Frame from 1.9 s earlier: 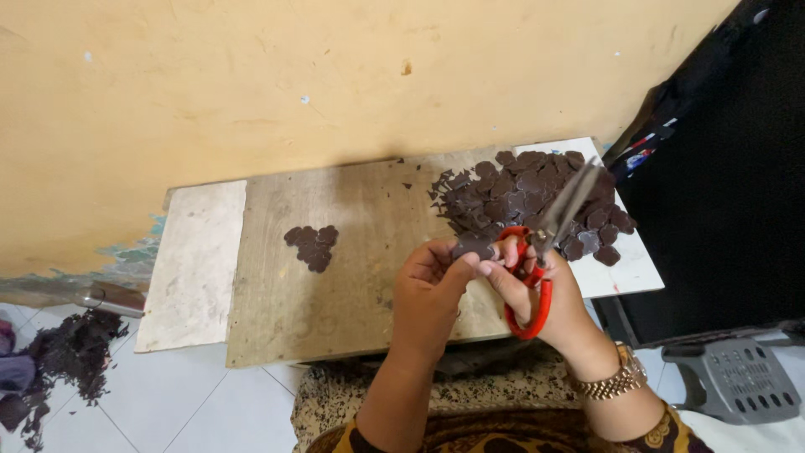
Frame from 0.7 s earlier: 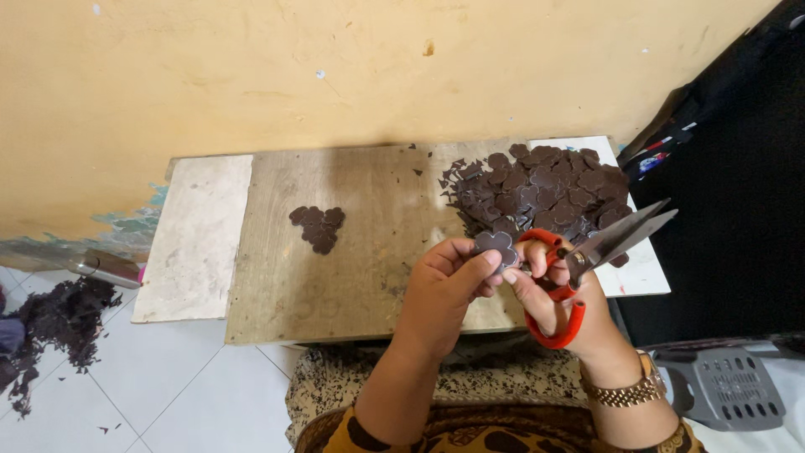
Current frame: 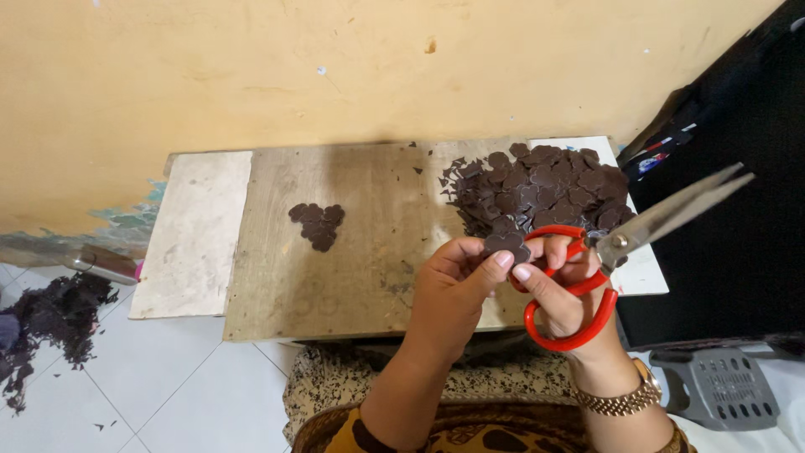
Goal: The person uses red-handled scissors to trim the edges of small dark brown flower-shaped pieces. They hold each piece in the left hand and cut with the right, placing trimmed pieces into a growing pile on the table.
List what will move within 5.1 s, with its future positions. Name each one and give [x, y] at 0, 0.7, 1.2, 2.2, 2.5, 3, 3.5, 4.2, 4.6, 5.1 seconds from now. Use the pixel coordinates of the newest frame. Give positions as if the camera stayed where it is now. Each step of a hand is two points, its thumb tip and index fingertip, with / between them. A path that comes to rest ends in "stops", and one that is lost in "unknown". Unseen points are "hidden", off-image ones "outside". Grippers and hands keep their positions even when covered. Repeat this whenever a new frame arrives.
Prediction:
red-handled scissors: [606, 250] [605, 238] [526, 289] [517, 290] [518, 291] [517, 292] [516, 294] [515, 294] [519, 295] [525, 295]
dark brown flower-shaped piece: [507, 247] [511, 247] [493, 241] [495, 246] [498, 247] [492, 246] [487, 250] [486, 240] [496, 240] [504, 247]
left hand: [501, 260]/[499, 256] [507, 262]/[503, 256] [494, 250]/[490, 249] [494, 254]/[485, 256] [497, 254]/[487, 257] [490, 253]/[481, 255] [489, 252]/[477, 254] [484, 246]/[475, 237] [493, 253]/[493, 232] [503, 262]/[500, 237]
right hand: [524, 272]/[549, 265] [537, 256]/[552, 256] [494, 326]/[493, 307] [519, 314]/[493, 324] [523, 316]/[490, 320] [523, 314]/[505, 331] [519, 316]/[504, 335] [514, 315]/[505, 336] [526, 316]/[509, 339] [533, 321]/[508, 335]

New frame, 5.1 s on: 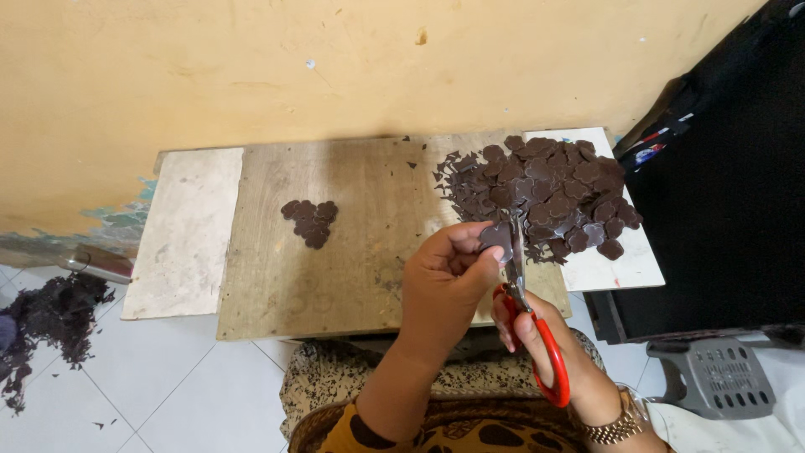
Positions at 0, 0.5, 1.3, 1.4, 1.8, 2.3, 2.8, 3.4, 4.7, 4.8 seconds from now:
red-handled scissors: [518, 288] [516, 289] [525, 299] [524, 298] [525, 298] [529, 302] [528, 299] [525, 293] [513, 297] [513, 297]
dark brown flower-shaped piece: [497, 240] [495, 241] [503, 255] [503, 255] [503, 255] [511, 262] [512, 261] [504, 260] [489, 257] [489, 257]
left hand: [496, 255]/[492, 230] [492, 253]/[488, 233] [505, 265]/[499, 259] [503, 263]/[497, 265] [501, 262]/[497, 258] [508, 267]/[505, 269] [508, 269]/[498, 274] [499, 265]/[492, 263] [489, 259]/[486, 260] [489, 260]/[486, 261]

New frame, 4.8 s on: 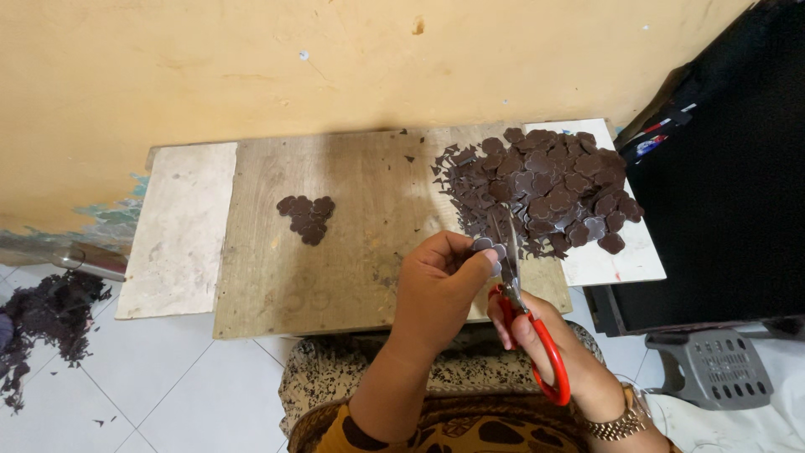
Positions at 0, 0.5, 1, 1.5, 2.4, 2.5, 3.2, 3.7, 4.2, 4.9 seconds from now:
red-handled scissors: [513, 293] [515, 293] [508, 295] [498, 287] [509, 291] stops
right hand: [524, 315]/[502, 333] [523, 314]/[504, 333] [512, 314]/[499, 329] [495, 318]/[478, 323] [516, 316]/[488, 318] [517, 316]/[493, 324] [515, 312]/[497, 326] [509, 313]/[495, 322] [512, 313]/[497, 326] [509, 312]/[502, 328]

